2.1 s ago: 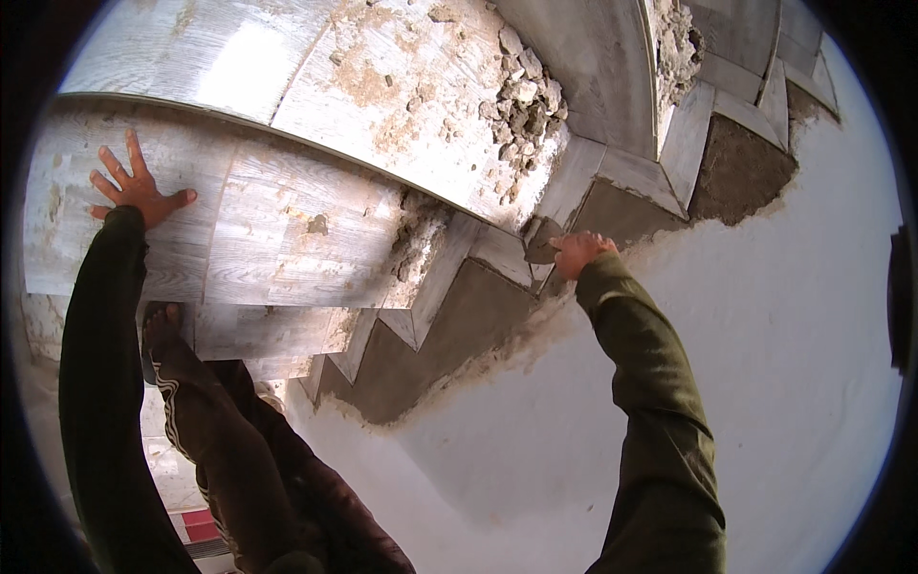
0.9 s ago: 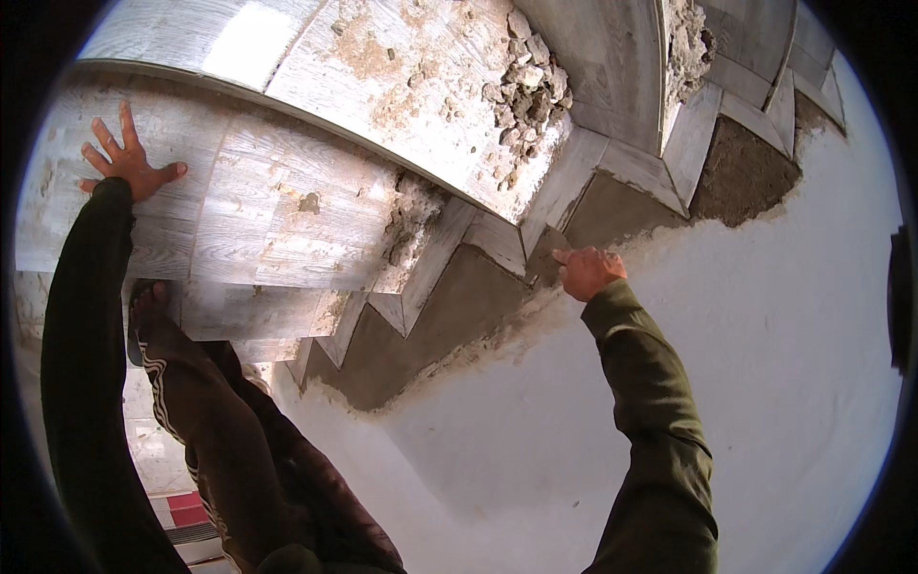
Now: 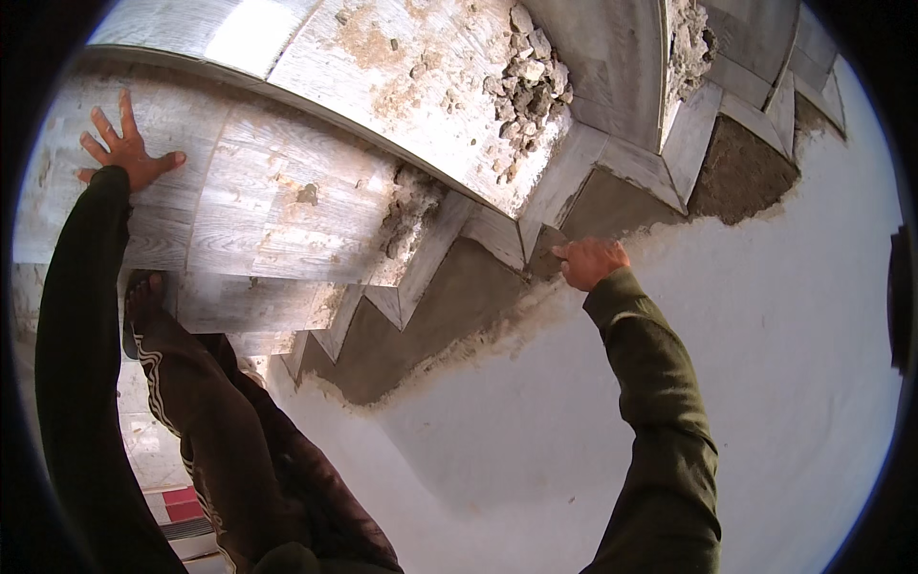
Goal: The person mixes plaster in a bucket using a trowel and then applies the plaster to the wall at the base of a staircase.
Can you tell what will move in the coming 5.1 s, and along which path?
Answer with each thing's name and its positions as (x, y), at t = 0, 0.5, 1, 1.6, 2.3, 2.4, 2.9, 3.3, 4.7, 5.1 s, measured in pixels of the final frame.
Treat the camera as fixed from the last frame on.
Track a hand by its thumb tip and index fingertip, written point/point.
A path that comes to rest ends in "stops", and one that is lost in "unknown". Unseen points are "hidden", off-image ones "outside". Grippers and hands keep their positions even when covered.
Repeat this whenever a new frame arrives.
small metal plastering trowel: (551, 253) (551, 254) (553, 254) (556, 256) (548, 261) (547, 260) (548, 262) (546, 263) (533, 257) (524, 253)
right hand: (572, 261)/(564, 256) (570, 263)/(565, 257) (573, 268)/(565, 256) (578, 276)/(568, 256) (569, 281)/(561, 263) (569, 282)/(561, 264) (566, 284)/(559, 264) (562, 285)/(557, 266) (546, 279)/(539, 260) (531, 280)/(532, 257)

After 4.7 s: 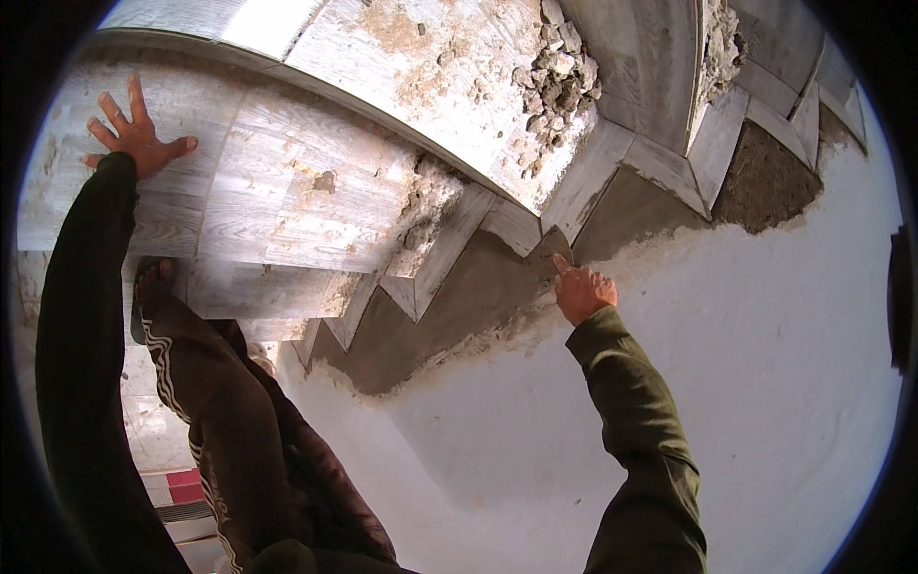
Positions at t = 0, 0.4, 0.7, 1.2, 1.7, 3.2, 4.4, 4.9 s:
small metal plastering trowel: (554, 254) (545, 250) (544, 250) (546, 257) (536, 256) (515, 249) (513, 246) (507, 239)
right hand: (567, 277)/(560, 258) (551, 277)/(553, 254) (551, 279)/(554, 252) (556, 294)/(551, 265) (543, 288)/(542, 260) (508, 276)/(515, 252) (508, 278)/(515, 250) (499, 268)/(507, 241)

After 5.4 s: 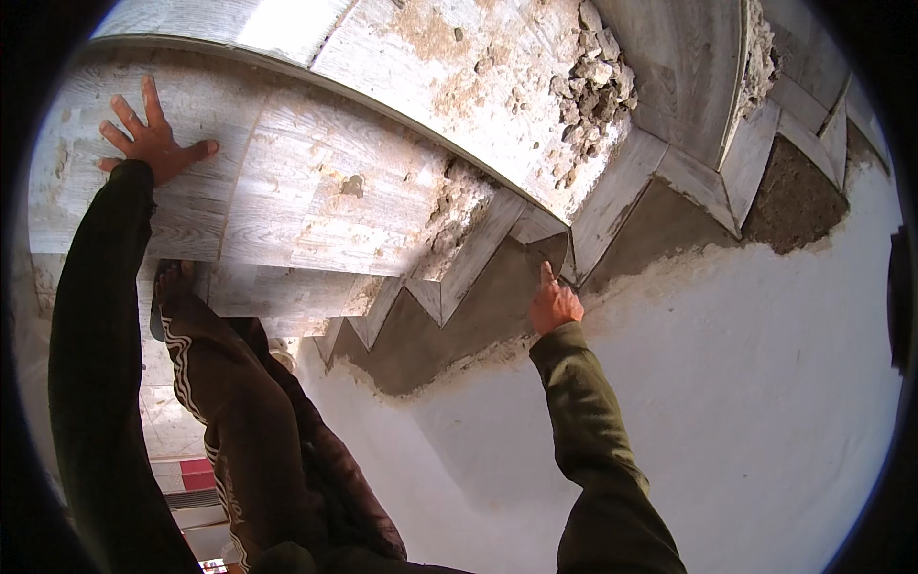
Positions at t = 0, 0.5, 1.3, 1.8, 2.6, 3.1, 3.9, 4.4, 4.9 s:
small metal plastering trowel: (546, 258) (527, 243) (507, 282) (506, 271) (512, 257) (519, 259) (522, 261) (524, 261) (544, 242)
left hand: (190, 148)/(153, 82) (189, 149)/(152, 82) (190, 148)/(144, 80) (230, 174)/(207, 101) outside unknown
right hand: (541, 293)/(549, 263) (523, 272)/(529, 245) (485, 318)/(524, 300) (482, 292)/(490, 286) (490, 278)/(494, 274) (499, 281)/(503, 276) (501, 284)/(505, 279) (503, 284)/(506, 279) (524, 264)/(531, 259)

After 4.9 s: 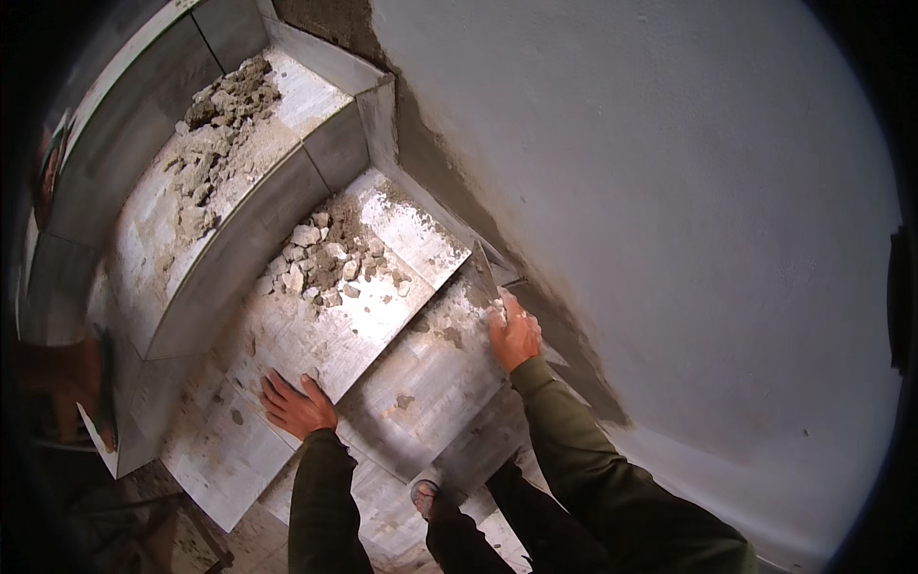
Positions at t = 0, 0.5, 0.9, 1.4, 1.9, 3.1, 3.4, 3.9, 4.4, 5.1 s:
small metal plastering trowel: (485, 278) (487, 288) (481, 275) (476, 270) (473, 267) (448, 241) (440, 234) (439, 236) (434, 232) (480, 279)
right hand: (491, 314)/(502, 293) (497, 336)/(508, 302) (486, 320)/(498, 285) (477, 311)/(489, 277) (475, 302)/(489, 269) (451, 270)/(467, 246) (442, 259)/(457, 234) (444, 261)/(459, 235) (437, 262)/(448, 234) (478, 310)/(495, 281)

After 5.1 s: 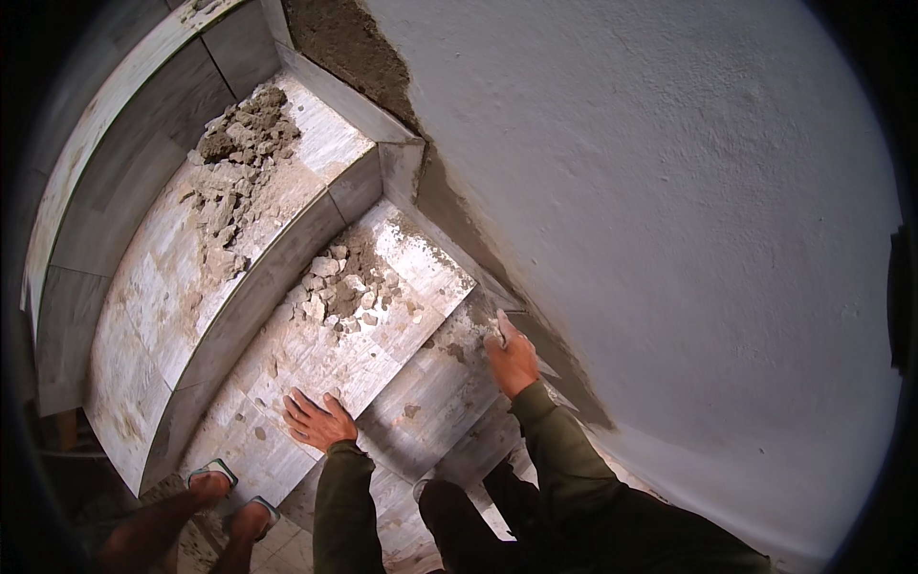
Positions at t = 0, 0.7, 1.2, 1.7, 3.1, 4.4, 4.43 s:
small metal plastering trowel: (488, 310) (494, 314) (466, 308) (425, 244) (418, 110) (404, 108) (402, 107)
right hand: (487, 338)/(500, 311) (494, 343)/(507, 319) (463, 330)/(474, 300) (439, 289)/(447, 262) (490, 127)/(434, 97) (469, 102)/(425, 91) (468, 102)/(424, 91)

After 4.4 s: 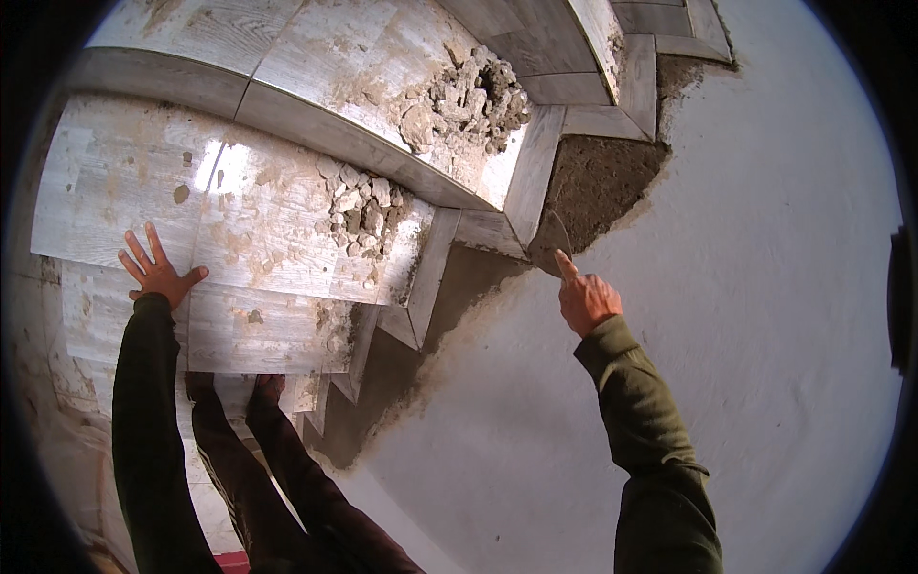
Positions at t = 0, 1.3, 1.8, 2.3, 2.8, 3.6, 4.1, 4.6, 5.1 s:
small metal plastering trowel: (552, 244) (562, 250) (562, 243) (549, 248) (539, 243) (520, 241) (517, 243) (505, 244) (493, 243)
right hand: (571, 286)/(564, 254) (579, 291)/(575, 259) (576, 286)/(573, 252) (572, 282)/(564, 254) (563, 271)/(552, 245) (541, 264)/(534, 239) (532, 267)/(526, 243) (515, 270)/(515, 244) (502, 270)/(503, 243)

